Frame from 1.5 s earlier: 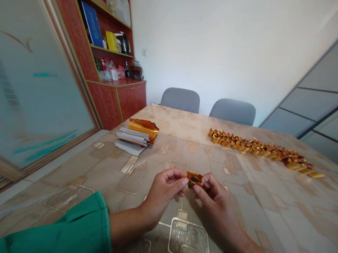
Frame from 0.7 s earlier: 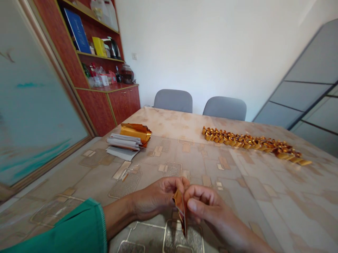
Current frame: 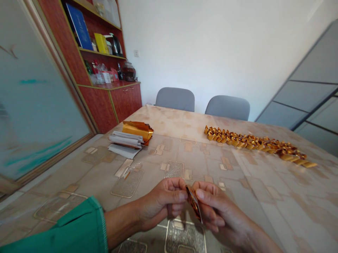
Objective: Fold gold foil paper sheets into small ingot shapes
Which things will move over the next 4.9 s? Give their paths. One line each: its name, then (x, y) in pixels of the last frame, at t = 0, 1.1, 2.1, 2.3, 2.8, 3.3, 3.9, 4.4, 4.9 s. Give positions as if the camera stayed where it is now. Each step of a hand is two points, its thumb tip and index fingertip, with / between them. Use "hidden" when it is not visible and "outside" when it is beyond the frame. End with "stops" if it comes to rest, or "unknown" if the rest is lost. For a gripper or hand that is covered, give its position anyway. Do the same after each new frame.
folded gold foil paper: (194, 203) (192, 193) (192, 194) (190, 196) (187, 195) (188, 194) (192, 182) (189, 184) (186, 187)
left hand: (189, 196)/(186, 196) (187, 187)/(188, 179) (185, 189)/(185, 182) (184, 190)/(186, 182) (190, 192)/(185, 183) (191, 192)/(186, 182) (191, 199)/(189, 175) (184, 191)/(189, 178) (191, 192)/(190, 178)
right hand: (195, 191)/(196, 200) (195, 185)/(192, 195) (194, 187)/(192, 195) (195, 186)/(193, 192) (191, 186)/(190, 194) (191, 185)/(191, 193) (199, 180)/(198, 184) (193, 190)/(192, 194) (193, 188)/(188, 190)

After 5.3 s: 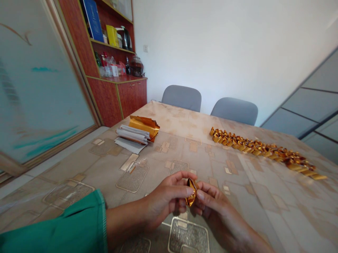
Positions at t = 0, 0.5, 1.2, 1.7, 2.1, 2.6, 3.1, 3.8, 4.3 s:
folded gold foil paper: (191, 192) (196, 193) (197, 193) (193, 186) (193, 182) (193, 184) (197, 184) (199, 191) (196, 188)
left hand: (197, 192)/(196, 182) (201, 194)/(198, 184) (200, 196)/(198, 185) (190, 175)/(193, 176) (191, 178)/(187, 170) (189, 179)/(192, 172) (195, 185)/(187, 174) (196, 193)/(197, 168) (190, 179)/(187, 163)
right hand: (197, 192)/(192, 195) (199, 188)/(195, 178) (202, 190)/(197, 180) (202, 181)/(200, 185) (199, 182)/(195, 177) (200, 183)/(197, 183) (208, 183)/(199, 178) (207, 181)/(197, 173) (202, 185)/(201, 173)

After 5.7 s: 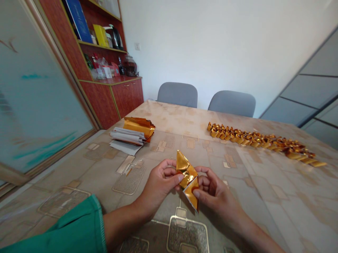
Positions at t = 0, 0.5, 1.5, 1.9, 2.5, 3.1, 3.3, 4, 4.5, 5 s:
folded gold foil paper: (188, 179) (187, 176) (190, 196) (188, 191) (192, 186) (191, 188) (191, 187) (194, 185) (196, 179) (192, 192)
left hand: (186, 175)/(180, 168) (187, 180)/(183, 176) (182, 206)/(184, 207) (182, 197)/(181, 199) (181, 200)/(191, 193) (183, 201)/(191, 194) (184, 200)/(191, 195) (185, 188)/(184, 185) (192, 189)/(187, 189) (194, 187)/(191, 189)
right hand: (193, 190)/(194, 173) (202, 184)/(203, 189) (201, 205)/(196, 205) (195, 192)/(194, 197) (193, 183)/(194, 182) (195, 183)/(197, 184) (198, 182)/(198, 183) unknown

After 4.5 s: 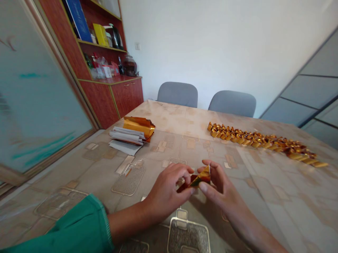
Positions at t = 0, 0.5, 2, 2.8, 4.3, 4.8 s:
folded gold foil paper: (196, 180) (192, 193) (187, 175) (190, 173) (191, 164) (190, 170)
left hand: (192, 189)/(187, 190) (195, 188)/(191, 189) (188, 176)/(178, 165) (190, 180)/(192, 172) (193, 182)/(192, 168) (190, 178)/(182, 154)
right hand: (201, 177)/(203, 163) (197, 179)/(199, 167) (197, 188)/(194, 188) (198, 191)/(189, 190) (193, 182)/(198, 189) (196, 179)/(202, 191)

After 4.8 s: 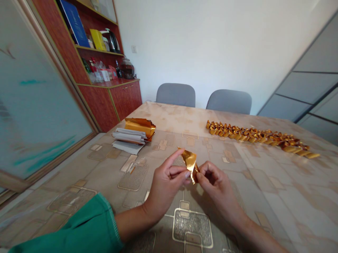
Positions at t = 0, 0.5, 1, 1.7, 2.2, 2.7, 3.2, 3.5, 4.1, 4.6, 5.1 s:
left hand: (191, 171)/(182, 150) (192, 173)/(177, 147) (192, 170)/(178, 150) (191, 169)/(175, 146) (191, 170)/(178, 146) (190, 172)/(179, 149) (189, 170)/(178, 148) (189, 172)/(180, 151) (183, 162)/(179, 145) (191, 176)/(197, 178) (189, 174)/(193, 176)
right hand: (196, 172)/(202, 182) (192, 175)/(196, 182) (194, 175)/(194, 172) (193, 177)/(199, 174) (197, 171)/(200, 181) (189, 177)/(197, 184) (193, 174)/(194, 184) (187, 180)/(194, 185) (197, 169)/(202, 178) (198, 170)/(205, 182) (200, 168)/(205, 182)

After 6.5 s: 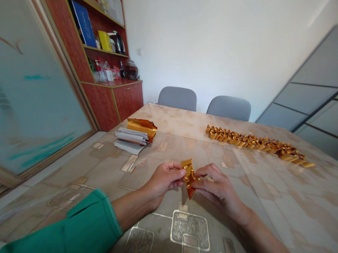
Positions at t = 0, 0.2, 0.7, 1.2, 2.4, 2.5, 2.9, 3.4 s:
folded gold foil paper: (189, 176) (189, 173) (190, 171) (192, 173) (192, 170) stops
left hand: (190, 172)/(183, 171) (191, 172)/(184, 172) (193, 175)/(186, 176) (195, 178)/(189, 178) (192, 172)/(186, 171) stops
right hand: (196, 188)/(190, 188) (194, 181)/(193, 185) (194, 175)/(198, 183) (193, 178)/(198, 186) (193, 177)/(196, 181) (192, 178)/(197, 181) (192, 179)/(197, 184) (193, 176)/(195, 181)

